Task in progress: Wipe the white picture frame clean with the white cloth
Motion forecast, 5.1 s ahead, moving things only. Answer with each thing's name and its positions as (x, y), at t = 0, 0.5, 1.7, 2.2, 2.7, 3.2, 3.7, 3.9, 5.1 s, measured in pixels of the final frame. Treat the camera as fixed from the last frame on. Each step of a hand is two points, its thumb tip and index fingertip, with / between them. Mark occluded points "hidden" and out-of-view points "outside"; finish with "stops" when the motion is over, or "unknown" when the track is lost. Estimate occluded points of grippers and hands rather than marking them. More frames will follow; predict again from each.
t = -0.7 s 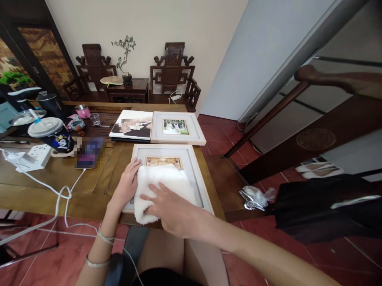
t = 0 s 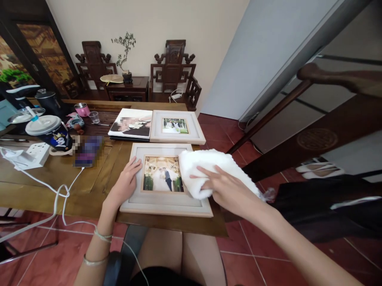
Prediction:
white fluffy cloth: (214, 175) (187, 146) (209, 181) (195, 141) (196, 199) (189, 150) (200, 198) (193, 176) (190, 164)
right hand: (221, 193)/(201, 197) (184, 158)/(169, 150) (211, 202)/(189, 198) (194, 157)/(178, 152) (194, 220)/(175, 212) (187, 167)/(173, 157) (204, 222)/(177, 212) (196, 196)/(174, 187) (190, 182)/(171, 175)

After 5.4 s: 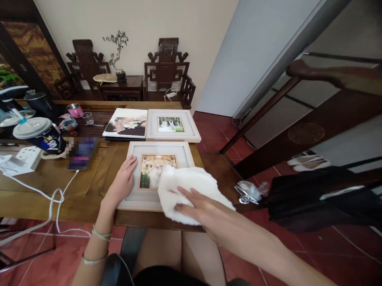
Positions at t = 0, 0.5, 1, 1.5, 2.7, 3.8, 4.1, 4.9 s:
white fluffy cloth: (191, 195) (185, 159) (183, 171) (186, 185) (165, 177) (155, 154) (162, 184) (184, 191)
left hand: (131, 173)/(140, 160) (131, 172)/(141, 161) (131, 173)/(141, 162) (132, 172)/(139, 160) (132, 173)/(141, 160) (132, 166)/(132, 152) (132, 166)/(135, 156) (132, 170)/(139, 160)
right hand: (216, 218)/(173, 208) (183, 175)/(168, 170) (187, 191)/(163, 180) (195, 208)/(166, 202) (174, 196)/(148, 194) (150, 172)/(137, 165) (163, 207)/(145, 203) (188, 214)/(166, 215)

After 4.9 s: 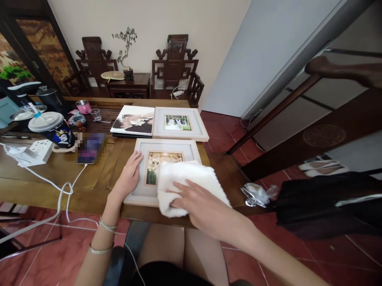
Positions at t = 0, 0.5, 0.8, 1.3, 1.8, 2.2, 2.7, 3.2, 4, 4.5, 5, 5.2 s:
white fluffy cloth: (190, 188) (216, 173) (207, 156) (210, 175) (169, 142) (207, 148) (215, 179) (205, 156) (190, 149) (194, 189) (188, 159) (195, 191)
right hand: (194, 211)/(171, 211) (221, 190)/(200, 193) (212, 173)/(191, 172) (224, 189)/(195, 187) (164, 154)/(156, 154) (208, 161)/(189, 160) (225, 199)/(193, 192) (206, 174)/(185, 166) (188, 165)/(173, 155) (199, 215)/(170, 204) (185, 179)/(168, 170) (201, 217)/(171, 209)

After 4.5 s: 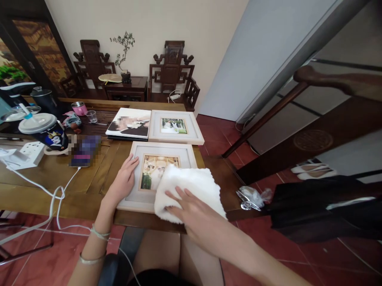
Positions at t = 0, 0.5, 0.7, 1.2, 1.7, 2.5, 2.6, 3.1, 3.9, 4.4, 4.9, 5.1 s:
white fluffy cloth: (189, 193) (183, 162) (190, 195) (177, 151) (175, 201) (169, 193) (164, 187) (158, 164) (156, 187) (187, 192) (200, 195) (226, 193)
left hand: (133, 170)/(141, 161) (134, 170)/(142, 161) (134, 170)/(142, 160) (135, 170)/(143, 161) (135, 170)/(143, 160) (135, 169)/(142, 160) (136, 169)/(142, 160) (135, 167)/(137, 153) (132, 166)/(141, 158) (139, 171)/(143, 160) stops
right hand: (194, 220)/(165, 208) (180, 182)/(164, 174) (196, 222)/(165, 214) (176, 169)/(158, 162) (189, 227)/(152, 227) (179, 213)/(148, 219) (175, 206)/(146, 210) (153, 181)/(138, 178) (149, 213)/(135, 209) (183, 215)/(165, 218) (195, 220)/(176, 219) (222, 217)/(199, 219)

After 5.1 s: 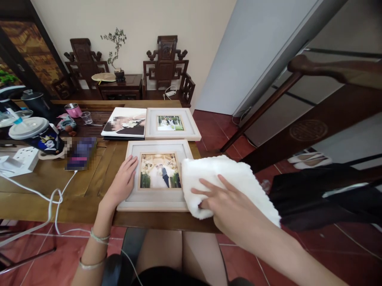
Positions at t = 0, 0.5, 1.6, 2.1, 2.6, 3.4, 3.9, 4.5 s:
white fluffy cloth: (224, 188) (200, 150) (198, 146) (202, 156) (200, 176) (194, 198) (179, 150) (177, 157)
right hand: (221, 213)/(199, 216) (197, 165)/(179, 158) (199, 157)/(182, 159) (202, 170)/(184, 170) (200, 189)/(179, 188) (192, 220)/(172, 222) (175, 166)/(161, 158) (181, 173)/(156, 164)

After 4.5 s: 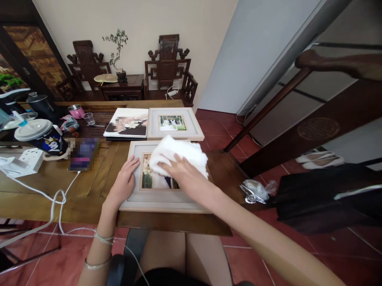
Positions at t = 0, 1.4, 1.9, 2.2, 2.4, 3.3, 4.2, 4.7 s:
white fluffy cloth: (180, 158) (177, 190) (159, 150) (161, 184) (158, 182) (198, 188) (210, 168) (168, 148)
left hand: (133, 173)/(143, 162) (133, 172)/(142, 161) (137, 168)/(137, 153) (134, 167)/(136, 155) (136, 168)/(138, 157) (138, 171)/(142, 162) stops
right hand: (183, 174)/(159, 165) (185, 218)/(156, 213) (156, 166)/(141, 164) (162, 202)/(141, 207) (161, 207)/(140, 205) (202, 210)/(181, 215) (218, 186)/(192, 186) (169, 163)/(152, 163)

